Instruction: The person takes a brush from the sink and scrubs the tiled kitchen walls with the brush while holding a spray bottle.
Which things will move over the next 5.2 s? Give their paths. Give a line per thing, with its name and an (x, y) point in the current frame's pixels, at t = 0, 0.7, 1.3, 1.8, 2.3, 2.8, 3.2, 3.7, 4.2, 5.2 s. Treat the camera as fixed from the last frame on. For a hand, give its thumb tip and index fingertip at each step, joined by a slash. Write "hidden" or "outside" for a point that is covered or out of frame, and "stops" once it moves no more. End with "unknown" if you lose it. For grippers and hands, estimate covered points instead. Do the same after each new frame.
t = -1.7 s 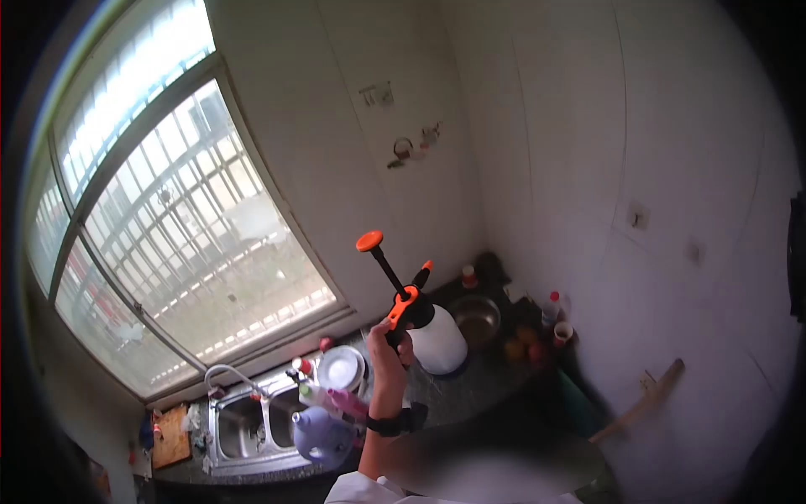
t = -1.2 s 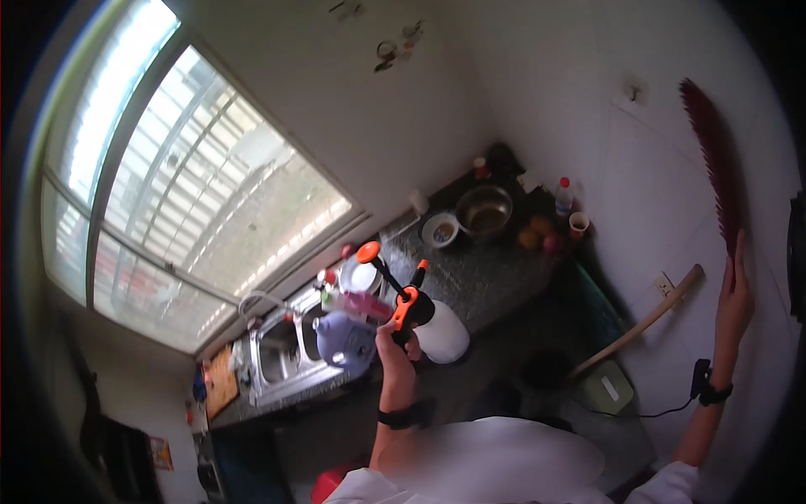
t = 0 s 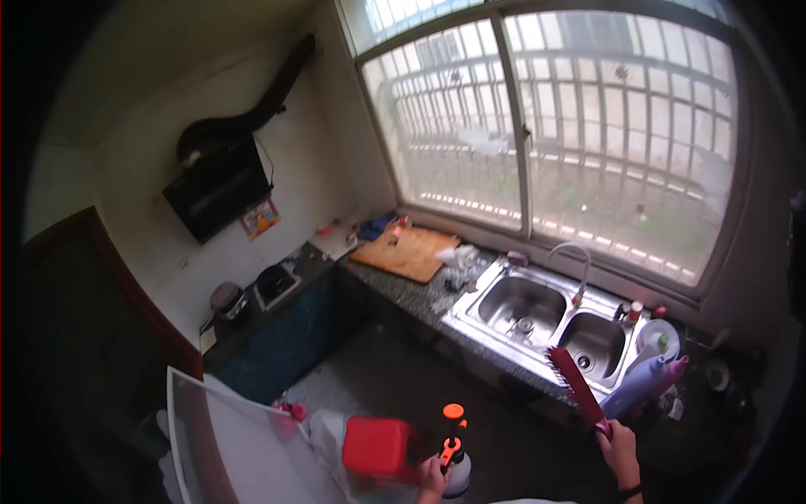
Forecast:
white pump spray bottle with orange top: (455, 464) (408, 393) (373, 337) (372, 343) (392, 342) stops
dark red hand brush: (579, 388) (527, 319) (535, 305) (548, 291) (550, 289) (521, 292) (527, 283) (542, 294) (529, 292) (531, 289)
left hand: (438, 453)/(449, 458) (386, 394)/(400, 399) (369, 336)/(376, 342) (358, 340)/(366, 344) (370, 337)/(380, 343) (370, 340)/(379, 345) (369, 345)/(379, 351) (374, 341)/(385, 347) (369, 340)/(381, 344) (364, 339)/(375, 345)
right hand: (599, 429)/(606, 423) (550, 339)/(552, 339) (552, 312)/(556, 307) (571, 297)/(568, 292) (569, 306)/(568, 299) (549, 300)/(547, 289) (547, 285)/(547, 285) (550, 293)/(551, 297) (533, 280)/(532, 283) (543, 284)/(541, 284)

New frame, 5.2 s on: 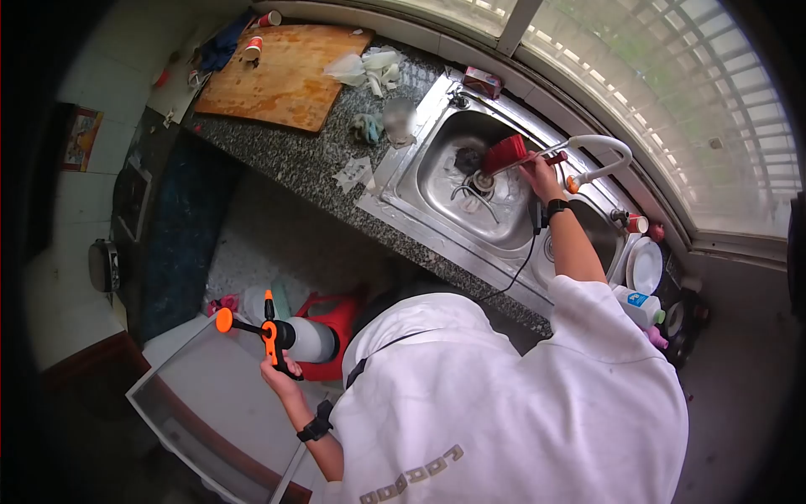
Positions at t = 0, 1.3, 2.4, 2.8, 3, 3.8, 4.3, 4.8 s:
dark red hand brush: (510, 154) (514, 168) (528, 173) (510, 164) (506, 157) (509, 161) (549, 165) (581, 169)
right hand: (533, 152)/(527, 150) (531, 155)/(528, 155) (555, 164)/(541, 160) (530, 151)/(521, 151) (512, 155)/(511, 154) (525, 150)/(518, 149) (587, 163)/(570, 159) (622, 182)/(609, 170)

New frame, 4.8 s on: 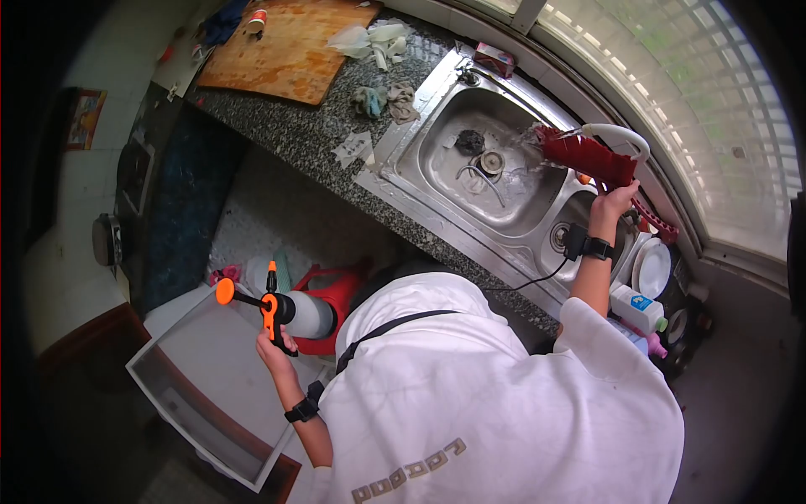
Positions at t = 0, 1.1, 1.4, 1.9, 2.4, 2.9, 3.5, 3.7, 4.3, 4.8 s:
white pump spray bottle with orange top: (295, 312) (297, 319) (297, 315) (297, 310) (299, 310) (298, 319) (297, 309) (301, 292) (348, 290) (387, 287)
dark red hand brush: (594, 160) (539, 145) (554, 152) (592, 162) (551, 145) (521, 153) (557, 182) (551, 201) (535, 325) (514, 401)
right hand: (637, 179)/(624, 164) (560, 131)/(559, 128) (597, 145)/(589, 137) (648, 195)/(629, 159) (587, 137)/(578, 124) (561, 137)/(556, 134) (593, 175)/(587, 170) (574, 198)/(570, 200) unknown

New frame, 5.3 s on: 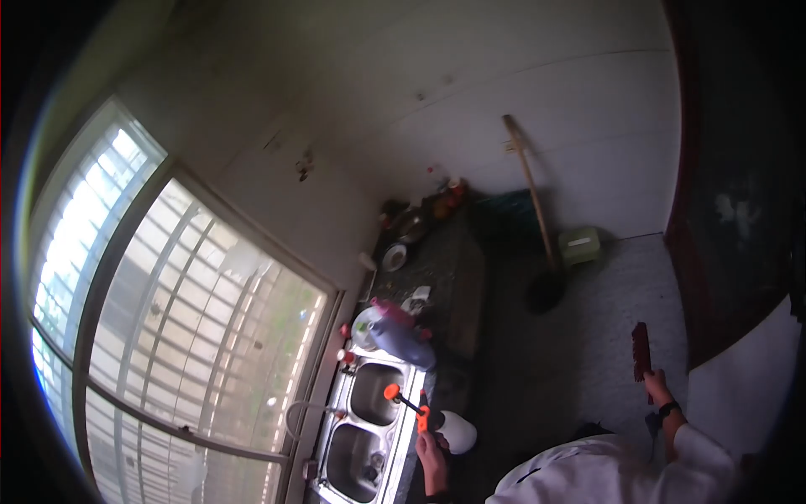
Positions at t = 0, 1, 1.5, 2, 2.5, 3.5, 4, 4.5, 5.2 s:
white pump spray bottle with orange top: (443, 427) (465, 213) (486, 219) (515, 203) (524, 204) (464, 307) (453, 314) (460, 323) (473, 346)
dark red hand brush: (642, 354) (671, 348) (665, 299) (663, 261) (666, 289) (616, 239) (608, 252) (607, 251) (631, 276)
left hand: (420, 427)/(435, 428) (454, 205)/(462, 207) (476, 210)/(484, 215) (506, 197)/(513, 202) (506, 200)/(516, 204) (450, 308)/(459, 311) (437, 314)/(446, 316) (448, 323)/(456, 325) (462, 347)/(470, 349)
right hand: (644, 368)/(644, 374) (671, 356)/(666, 370) (667, 306)/(665, 315) (668, 270)/(669, 277) (669, 295)/(670, 300) (624, 250)/(626, 257) (617, 265)/(617, 270) (616, 263)/(618, 269) (639, 279)/(640, 287)

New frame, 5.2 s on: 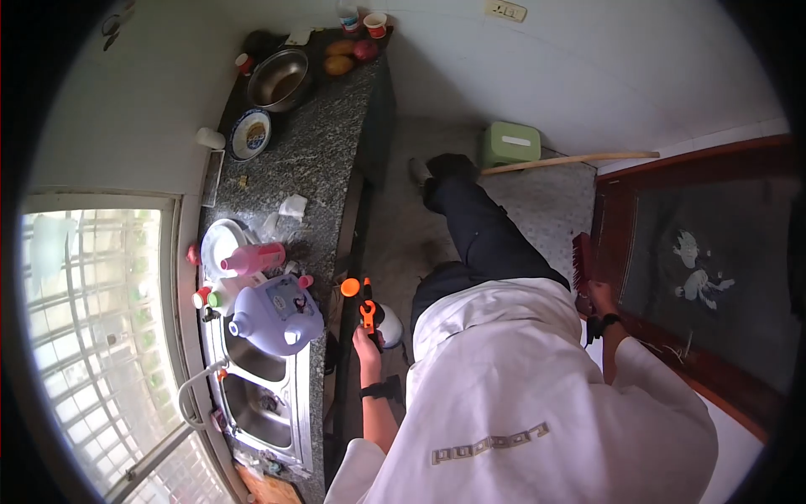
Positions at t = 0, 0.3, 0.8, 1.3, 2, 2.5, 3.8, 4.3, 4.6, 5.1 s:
white pump spray bottle with orange top: (379, 321) (377, 324) (385, 298) (451, 189) (547, 133) (547, 150) (478, 172) (515, 172) (555, 179) (604, 234)
dark red hand brush: (582, 265) (570, 243) (578, 227) (597, 260) (608, 266) (613, 256) (606, 270) (596, 294) (603, 305) (545, 381)
left hand: (363, 323)/(374, 323) (361, 328)/(371, 327) (372, 299)/(381, 298) (445, 187)/(451, 193) (543, 118)/(545, 127) (549, 140)/(550, 146) (477, 157)/(479, 165) (515, 158)/(514, 168) (553, 172)/(551, 181) (604, 211)/(600, 224)
right hand: (589, 276)/(587, 285) (579, 261)/(577, 269) (587, 247)/(585, 254) (599, 274)/(595, 281) (606, 278)/(601, 286) (613, 269)/(609, 277) (606, 283)/(603, 291) (591, 304)/(587, 314) (597, 320)/(587, 327) (533, 386)/(528, 393)

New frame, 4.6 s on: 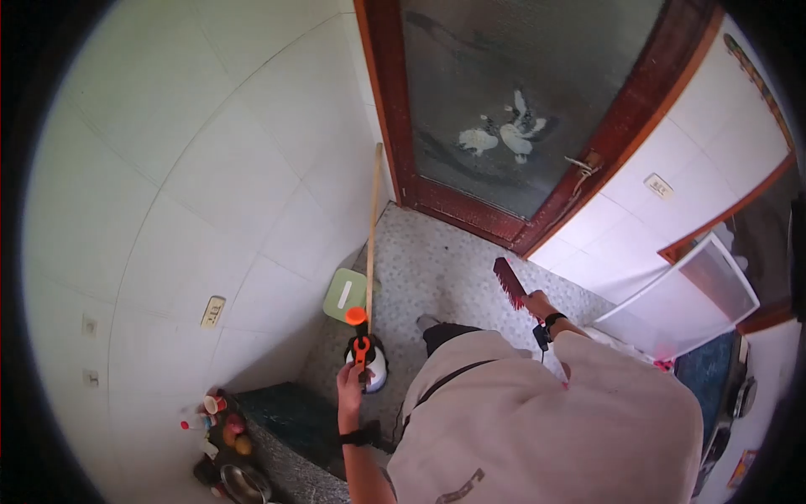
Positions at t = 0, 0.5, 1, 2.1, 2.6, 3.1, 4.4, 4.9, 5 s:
white pump spray bottle with orange top: (365, 359) (426, 321) (385, 384) (393, 252) (364, 348) (405, 461) (427, 467) (443, 466) (449, 463)
dark red hand brush: (510, 283) (574, 337) (561, 323) (590, 329) (553, 287) (476, 277) (519, 290) (514, 280) (509, 276)
left hand: (358, 362)/(367, 361) (403, 319)/(416, 322) (372, 363)/(379, 372) (371, 232)/(375, 228) (334, 346)/(349, 345) (381, 466)/(395, 461) (409, 472)/(421, 468) (427, 470)/(437, 463) (432, 466)/(441, 459)
right hand: (523, 295)/(527, 305) (574, 352)/(581, 354) (563, 328)/(571, 333) (583, 337)/(587, 341) (559, 293)/(562, 303) (493, 286)/(496, 290) (534, 296)/(541, 304) (525, 277)/(531, 283) (515, 276)/(519, 281)

